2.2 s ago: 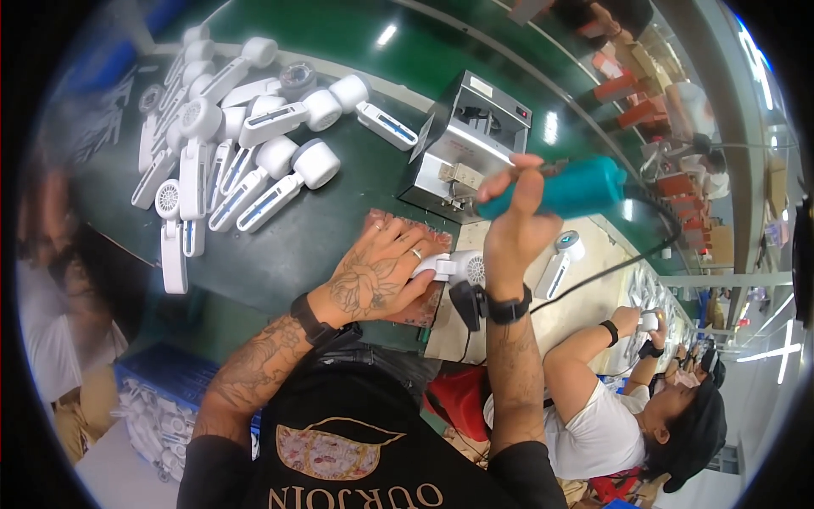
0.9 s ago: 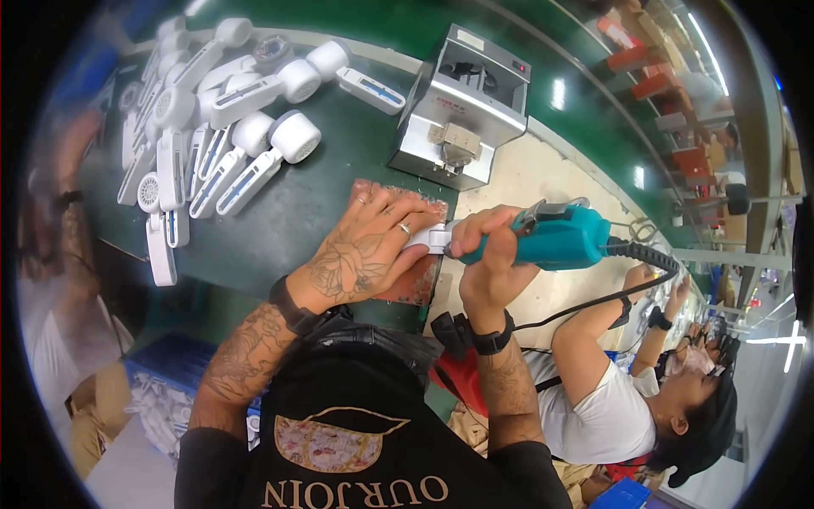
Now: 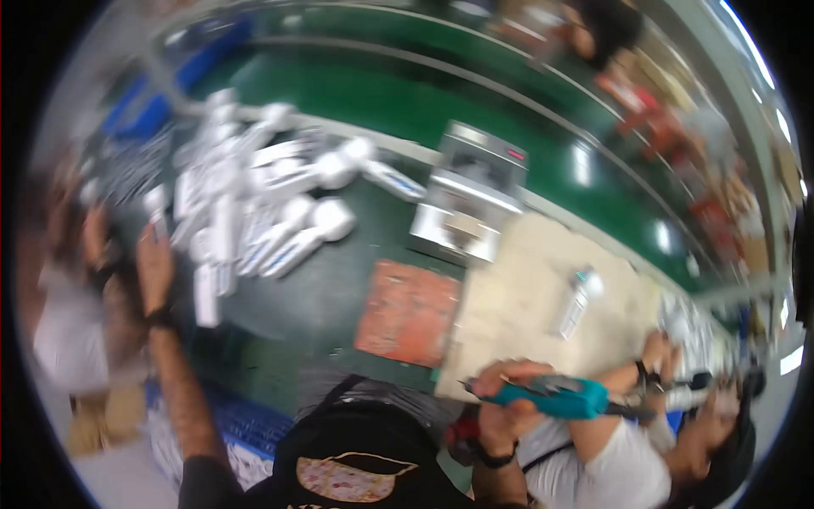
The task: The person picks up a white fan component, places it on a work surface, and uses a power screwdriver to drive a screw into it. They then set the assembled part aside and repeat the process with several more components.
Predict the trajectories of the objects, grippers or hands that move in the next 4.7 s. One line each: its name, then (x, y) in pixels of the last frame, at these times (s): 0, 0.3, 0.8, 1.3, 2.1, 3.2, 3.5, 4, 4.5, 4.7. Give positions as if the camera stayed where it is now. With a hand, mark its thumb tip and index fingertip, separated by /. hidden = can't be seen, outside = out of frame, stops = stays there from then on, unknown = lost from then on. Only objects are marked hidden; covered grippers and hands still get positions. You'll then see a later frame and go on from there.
teal power screwdriver: (547, 396) (548, 415) (556, 428) (586, 347) (536, 272) (538, 223) (526, 219) (527, 310) (528, 307) (576, 334)
white handheld fan: (158, 216) (209, 220) (209, 220) hidden hidden hidden hidden hidden hidden hidden
white handheld fan: (579, 300) (579, 300) (574, 296) (456, 316) (452, 312) (447, 310) (446, 311) (449, 312) (441, 309) (470, 323)
left hand: (160, 239)/(151, 226) (483, 282)/(485, 254) (568, 308)/(569, 281) (440, 320)/(442, 305) (443, 325)/(449, 290) (440, 325)/(446, 292) (438, 323)/(447, 292) (437, 320)/(446, 294) (435, 320)/(443, 293) (436, 347)/(452, 320)
right hand: (530, 410)/(514, 366) (523, 428)/(523, 382) (525, 435)/(537, 395) (571, 362)/(547, 308) (512, 269)/(498, 252) (513, 206)/(500, 204) (501, 206)/(491, 213) (503, 305)/(494, 283) (501, 300)/(490, 295) (591, 325)/(554, 303)

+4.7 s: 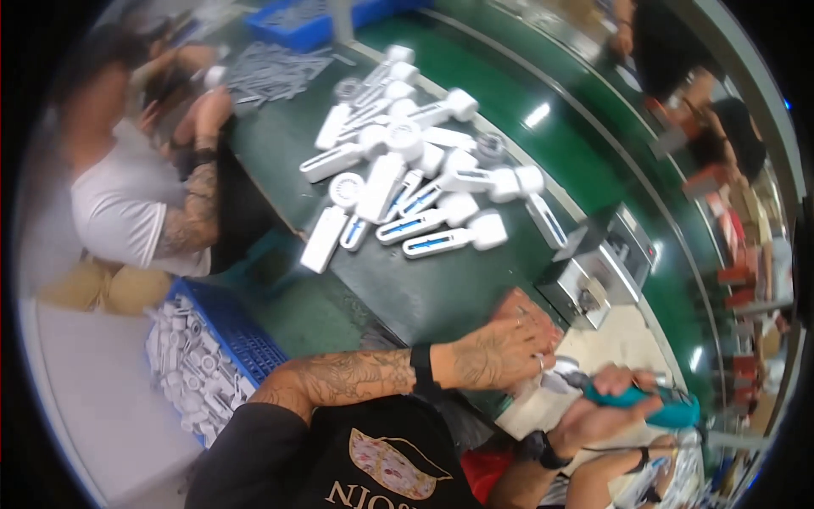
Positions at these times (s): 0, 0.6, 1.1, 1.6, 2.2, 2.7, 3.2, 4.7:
teal power screwdriver: (646, 405) (610, 432) (587, 455) (601, 460) (619, 423) (626, 394) (626, 396) (631, 352)
white handheld fan: (560, 366) (294, 126) hidden hidden hidden hidden hidden hidden
white handheld fan: (646, 388) (646, 388) (646, 388) (643, 388) (552, 365) (543, 365) (545, 364) (554, 352)
left hand: (524, 376)/(550, 359) (289, 155)/(282, 135) (626, 395)/(633, 372) (635, 393)/(637, 380) (527, 369)/(545, 354) (528, 375)/(538, 358) (529, 375)/(536, 358) (536, 359)/(550, 339)
right hand: (658, 402)/(642, 376) (607, 435)/(599, 402) (570, 456)/(574, 419) (592, 449)/(596, 426) (613, 424)/(604, 381) (621, 401)/(609, 354) (617, 400)/(607, 351) (620, 342)/(603, 328)

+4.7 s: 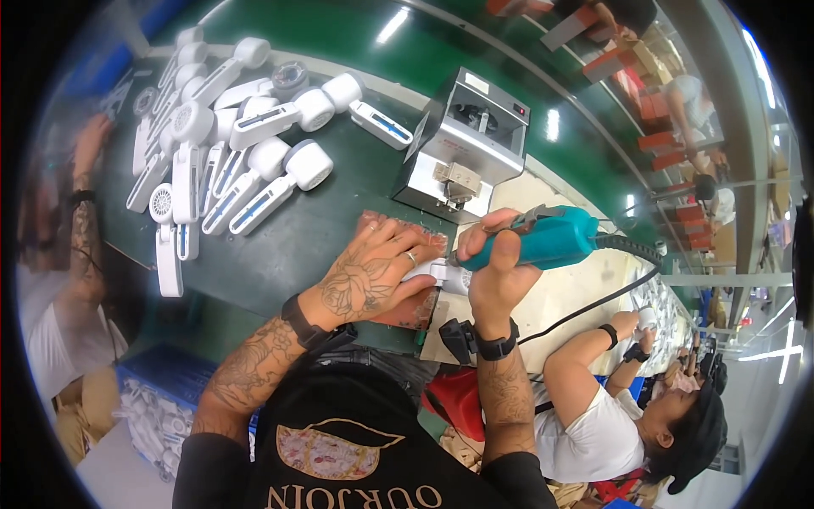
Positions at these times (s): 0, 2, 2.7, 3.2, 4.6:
teal power screwdriver: (534, 241) (530, 266) (575, 236) (560, 235) (554, 246)
white handheld fan: (436, 271) (428, 268) (110, 182) (105, 209) (105, 209)
left hand: (428, 282)/(435, 253) (420, 275)/(434, 246) (122, 202)/(109, 189) (140, 470)/(151, 425) (338, 289)/(309, 305)
right hand: (510, 236)/(487, 221) (508, 253)/(490, 246) (568, 216)/(563, 204) (554, 221)/(549, 205) (543, 233)/(539, 215)

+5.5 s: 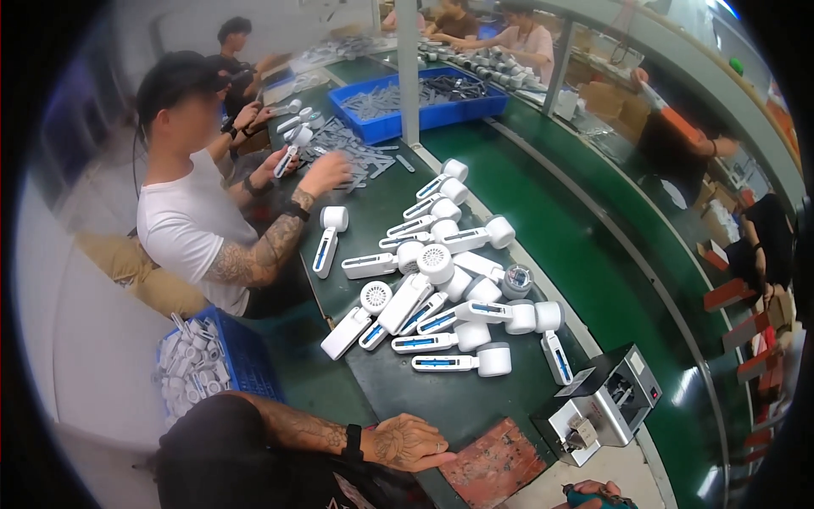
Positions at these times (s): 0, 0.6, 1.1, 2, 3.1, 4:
teal power screwdriver: (598, 501) (606, 497) (600, 490) (602, 502) outside outside
left hand: (449, 457)/(430, 452) (453, 445)/(426, 442) (455, 440)/(428, 440) (454, 445)/(429, 444) (508, 477)/(497, 475) outside
right hand: (604, 499)/(615, 486) (602, 485)/(610, 469) (595, 477)/(602, 467) (596, 491)/(606, 475) outside outside

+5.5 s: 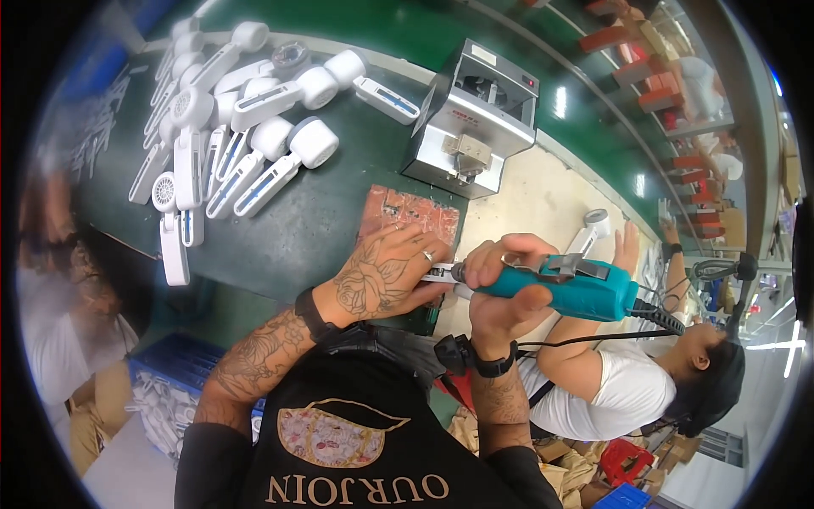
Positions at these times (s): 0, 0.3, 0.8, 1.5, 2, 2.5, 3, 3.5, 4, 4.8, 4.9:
teal power screwdriver: (557, 286) (554, 284) (554, 280) (582, 176) (548, 142) (547, 222) (548, 225) (538, 216) (548, 142) (544, 262) (542, 258)
white handheld fan: (443, 274) (444, 277) (443, 279) (451, 249) (440, 256) (443, 255) stops
left hand: (439, 287)/(442, 259) (439, 287)/(439, 260) (442, 292)/(435, 268) (442, 258)/(443, 228) (442, 274)/(445, 236) (439, 272)/(442, 231) (440, 273)/(443, 231) (439, 271)/(442, 230) (437, 261)/(442, 237) stops
right hand: (547, 306)/(509, 234) (541, 301)/(506, 232) (541, 302)/(504, 231) (568, 169)/(536, 137) (517, 131)/(498, 128) (524, 225)/(498, 193) (527, 229)/(500, 201) (510, 213)/(488, 207) (524, 126)/(504, 127) (523, 265)/(502, 235) (517, 262)/(499, 239)

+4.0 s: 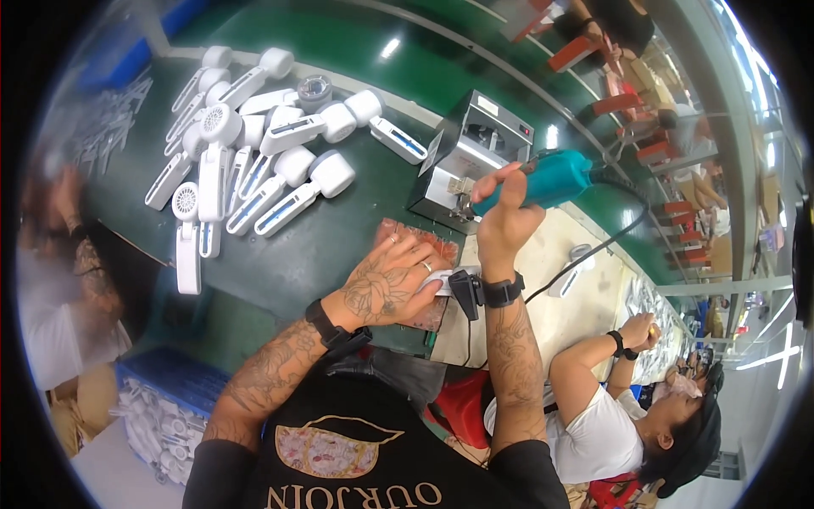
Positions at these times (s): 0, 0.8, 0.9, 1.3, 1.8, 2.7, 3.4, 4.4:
teal power screwdriver: (537, 183) (532, 284) (530, 281) (529, 285) (547, 361) (561, 376) (578, 328) (574, 219)
white handheld fan: (441, 281) (443, 280) (443, 279) (441, 289) (134, 156) hidden hidden (175, 155)
white handheld fan: (572, 270) (572, 270) (572, 270) (572, 270) (572, 270) (585, 261) (505, 295) (459, 274)
left hand: (436, 286)/(442, 265) (436, 289)/(444, 266) (436, 288)/(443, 265) (431, 296)/(438, 276) (145, 178)/(133, 164) (566, 267)/(561, 255) (438, 299)/(450, 284) (438, 291)/(447, 261)
right hand: (517, 169)/(500, 169) (514, 286)/(495, 263) (509, 283)/(493, 266) (515, 291)/(491, 272) (538, 373)/(517, 335) (530, 364)/(547, 344) (560, 332)/(542, 300) (560, 206)/(533, 178)

